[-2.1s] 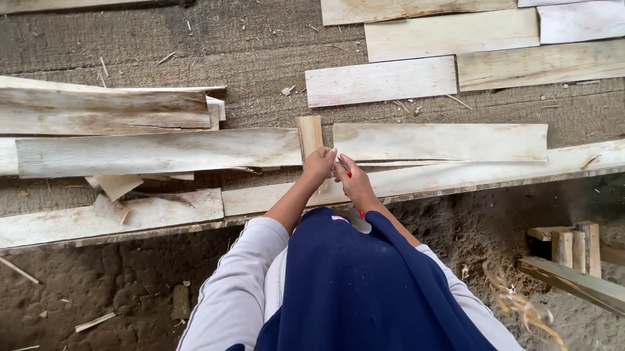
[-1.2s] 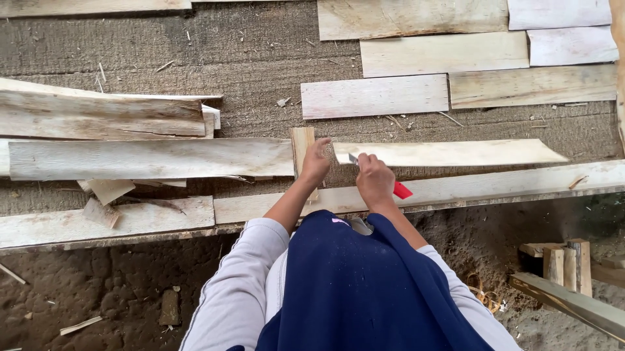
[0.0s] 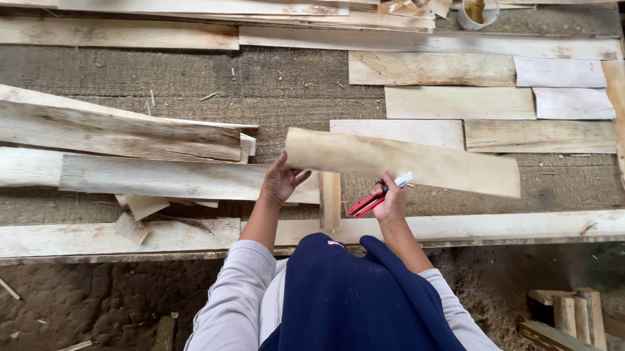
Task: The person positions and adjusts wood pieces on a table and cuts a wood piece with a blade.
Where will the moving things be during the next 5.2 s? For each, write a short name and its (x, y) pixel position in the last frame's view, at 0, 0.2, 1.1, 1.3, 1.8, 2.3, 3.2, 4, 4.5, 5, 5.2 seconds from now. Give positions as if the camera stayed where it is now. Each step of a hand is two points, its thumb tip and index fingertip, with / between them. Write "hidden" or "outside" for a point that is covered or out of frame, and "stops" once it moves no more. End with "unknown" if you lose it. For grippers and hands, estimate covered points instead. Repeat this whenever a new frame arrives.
red utility knife: (377, 197) (357, 187) (300, 126) (293, 114) (293, 104) (320, 89) (316, 89) (316, 77) stops
wide cream veneer strip: (402, 162) (383, 151) (266, 82) (250, 70) (243, 60) stops
left hand: (286, 151)/(297, 151) (311, 161)/(313, 153) (254, 105)/(251, 103) (239, 95)/(235, 97) (237, 86)/(237, 90) (233, 83)/(233, 88) (232, 80)/(233, 85) (233, 81)/(236, 87) (235, 76)/(231, 79) (249, 63)/(233, 54) (250, 61)/(233, 49)
right hand: (384, 173)/(388, 176) (362, 163)/(365, 165) (301, 99)/(308, 103) (294, 91)/(300, 95) (292, 76)/(295, 88) (312, 78)/(323, 74) (306, 86)/(320, 70) stops

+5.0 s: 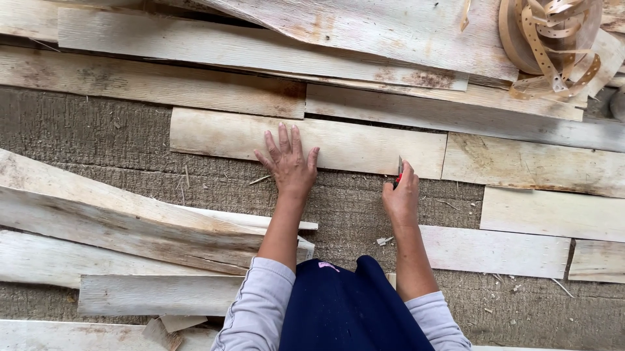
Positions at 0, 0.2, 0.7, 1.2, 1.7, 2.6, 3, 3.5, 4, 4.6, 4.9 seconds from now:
red utility knife: (399, 176) (399, 177) (399, 175) (401, 175) (400, 174) (401, 173) (401, 174) (406, 197) (401, 264) (408, 302) (445, 318)
greyish veneer strip: (186, 295) (186, 295) (186, 295) (186, 295) (186, 295) (186, 295) (186, 295) (186, 295) (232, 293) (234, 277) (250, 282)
short rectangular wood piece: (392, 280) (392, 280) (392, 280) (392, 280) (392, 280) (392, 280) (392, 280) (392, 280) (392, 280) (394, 292) (415, 289)
left hand: (315, 147)/(293, 128) (316, 143)/(294, 122) (319, 146)/(294, 119) (327, 145)/(299, 118) (349, 160)/(330, 130) (324, 142)/(303, 120) (325, 142)/(303, 120) (345, 179)/(334, 155) (365, 304)/(368, 283) (342, 281)/(343, 270) (347, 275)/(354, 268)
right hand: (390, 188)/(404, 164) (391, 187)/(405, 163) (386, 182)/(405, 163) (388, 176)/(405, 162) (388, 175)/(405, 161) (387, 176)/(405, 164) (387, 176)/(406, 163) (398, 188)/(406, 176) (394, 274)/(396, 260) (394, 316)/(419, 285) (428, 312)/(430, 303)

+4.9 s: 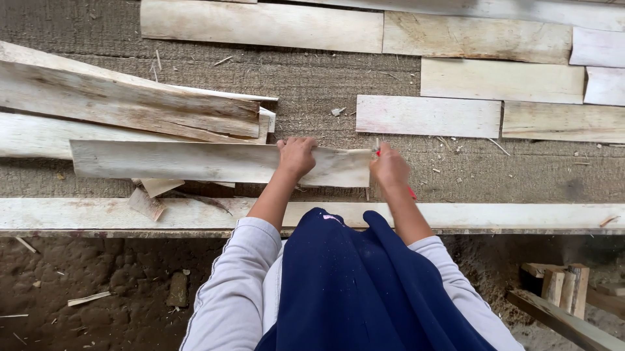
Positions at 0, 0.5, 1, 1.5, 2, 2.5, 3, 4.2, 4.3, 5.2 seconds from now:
red utility knife: (391, 168) (399, 151) (363, 176) (372, 179) (362, 175) (367, 174) (384, 175) (362, 151) (364, 149) (385, 158)
greyish veneer strip: (221, 162) (255, 165) (263, 164) (260, 165) (262, 161) (261, 160) (261, 162) (266, 162) (266, 163) (262, 168)
short rectangular wood piece: (374, 174) (376, 166) (340, 166) (345, 162) (341, 164) (340, 165) (339, 166) (356, 172) (351, 166) (363, 138)
left hand: (308, 152)/(314, 148) (342, 147)/(351, 140) (339, 156)/(337, 150) (314, 150)/(316, 140) (346, 174)/(341, 146) (346, 176)/(343, 149) (344, 178)/(342, 150) (346, 163)/(352, 129) (342, 157)/(349, 125) (301, 153)/(302, 149)
right hand: (376, 164)/(378, 159) (386, 156)/(386, 154) (352, 187)/(353, 181) (358, 181)/(359, 175) (352, 179)/(356, 173) (358, 178)/(363, 169) (377, 167)/(382, 159) (358, 160)/(360, 154) (360, 158)/(363, 151) (372, 158)/(377, 149)

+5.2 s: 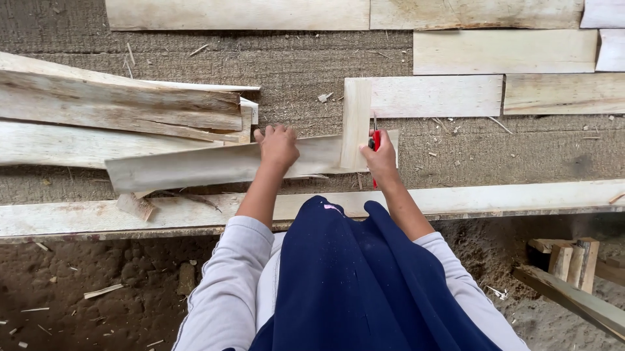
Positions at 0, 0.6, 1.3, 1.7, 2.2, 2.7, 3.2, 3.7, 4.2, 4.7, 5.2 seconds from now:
red utility knife: (376, 146) (421, 129) (414, 141) (418, 143) (382, 158) (364, 160) (371, 162) (375, 168) (372, 169) (388, 155) (342, 138)
greyish veneer strip: (252, 162) (316, 178) (336, 164) (350, 162) (354, 159) (355, 158) (366, 155) (359, 154) (357, 153) (395, 120) (276, 59)
short rectangular wood piece: (355, 124) (399, 100) (393, 112) (397, 115) (356, 145) (345, 151) (352, 151) (354, 156) (352, 159) (369, 131) (320, 142)
left hand: (291, 145)/(292, 141) (352, 182)/(357, 170) (349, 152)/(356, 139) (339, 149)/(346, 149) (301, 145)/(308, 141) (334, 142)/(327, 142) (346, 139)/(331, 149) (342, 139)/(333, 142) (329, 141)/(326, 144) (346, 123)/(338, 140) (283, 133)/(286, 127)
right hand: (362, 147)/(367, 137) (403, 130)/(412, 122) (397, 137)/(405, 128) (402, 141)/(409, 132) (368, 164)/(370, 154) (354, 167)/(359, 159) (362, 166)/(366, 158) (364, 173)/(369, 165) (361, 176)/(366, 167) (375, 157)/(381, 152) (325, 142)/(331, 137)

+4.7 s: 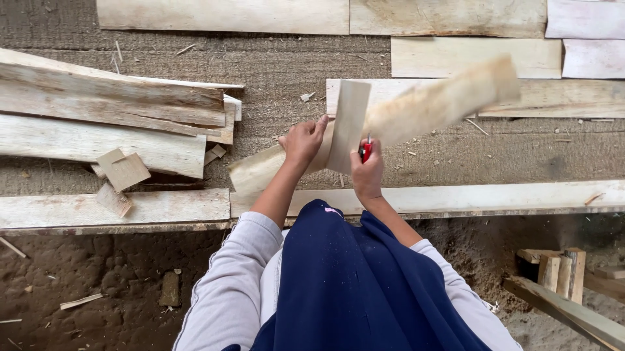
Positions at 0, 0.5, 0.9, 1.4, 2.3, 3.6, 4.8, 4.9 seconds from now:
red utility knife: (366, 150) (322, 134) (212, 127) (128, 106) (136, 128) (324, 168) (326, 165) (324, 163)
greyish veneer strip: (376, 122) (257, 61) (116, 78) (45, 161) (63, 172) stops
short rectangular wood piece: (348, 127) (301, 137) (196, 137) (101, 101) (96, 120) (300, 152) (307, 150) (306, 147)
long cracked veneer strip: (111, 98) (111, 98) (111, 98) (111, 98) outside (184, 145) (200, 148) (198, 145)
left hand: (326, 119)/(319, 137) (264, 127)/(267, 122) (163, 144)/(158, 138) (73, 167)/(37, 154) (96, 121)/(98, 120) (278, 162)/(282, 169) (281, 151)/(290, 126) (283, 154)/(285, 123)
right hand: (354, 152)/(360, 148) (306, 137)/(312, 133) (200, 137)/(205, 131) (127, 115)/(128, 107) (132, 134)/(129, 129) (313, 163)/(319, 162) (316, 173)/(322, 170) (308, 171)/(320, 171)

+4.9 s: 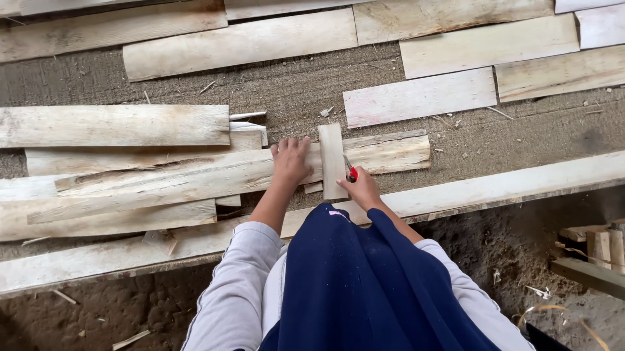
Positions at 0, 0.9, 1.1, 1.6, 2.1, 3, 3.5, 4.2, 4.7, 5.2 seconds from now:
red utility knife: (352, 174) (376, 161) (356, 169) (371, 169) (348, 181) (361, 182) (358, 177) (378, 171) (357, 175) (361, 174)
short rectangular wood piece: (332, 161) (362, 139) (337, 153) (326, 158) (324, 158) (336, 159) stops
long cracked veneer strip: (232, 175) (260, 170) (256, 168) (254, 170) (254, 173) (283, 170) stops
left hand: (310, 171)/(307, 141) (332, 147)/(336, 141) (313, 152)/(320, 133) (314, 184)/(324, 155) (312, 185)/(319, 148) (334, 177)/(335, 149) (340, 181)/(337, 152) stops
right hand: (338, 184)/(349, 182) (363, 162)/(373, 155) (342, 178)/(348, 166) (358, 169)/(362, 163) (336, 186)/(338, 181) (349, 182)/(353, 179) (348, 182)/(353, 180) (366, 169)/(372, 163) (348, 187)/(359, 177) (353, 188)/(358, 181)

